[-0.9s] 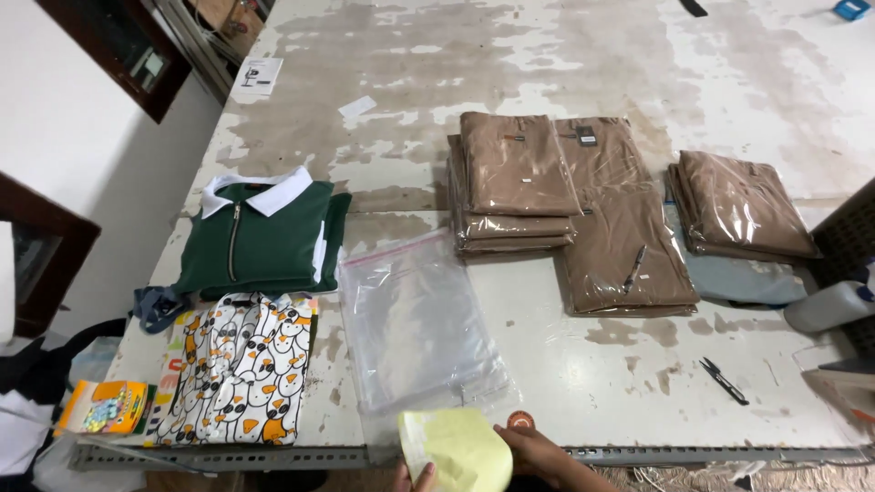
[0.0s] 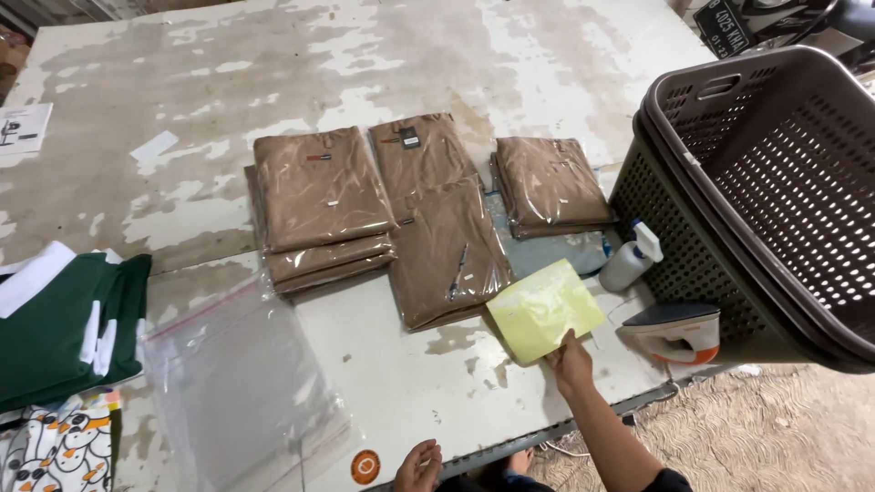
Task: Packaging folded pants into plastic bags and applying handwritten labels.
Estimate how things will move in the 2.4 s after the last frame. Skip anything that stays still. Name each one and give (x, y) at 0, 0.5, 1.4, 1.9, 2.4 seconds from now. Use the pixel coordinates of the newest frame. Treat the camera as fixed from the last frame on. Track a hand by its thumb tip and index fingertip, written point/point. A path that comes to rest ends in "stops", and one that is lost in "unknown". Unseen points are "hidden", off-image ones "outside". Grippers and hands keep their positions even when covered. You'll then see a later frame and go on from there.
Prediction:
yellow label sheet: (545, 310) (540, 320) (525, 341) stops
folded brown pants, unbagged: hidden (747, 229) (747, 229) (747, 229) (704, 238)
left hand: (441, 448)/(436, 442) (463, 447)/(457, 442) (522, 341)/(526, 336) (817, 258)/(806, 264) (802, 258)/(782, 268)
right hand: (569, 332)/(556, 333) (570, 338)/(559, 353) outside (829, 321)/(810, 310) (739, 227)/(765, 229)

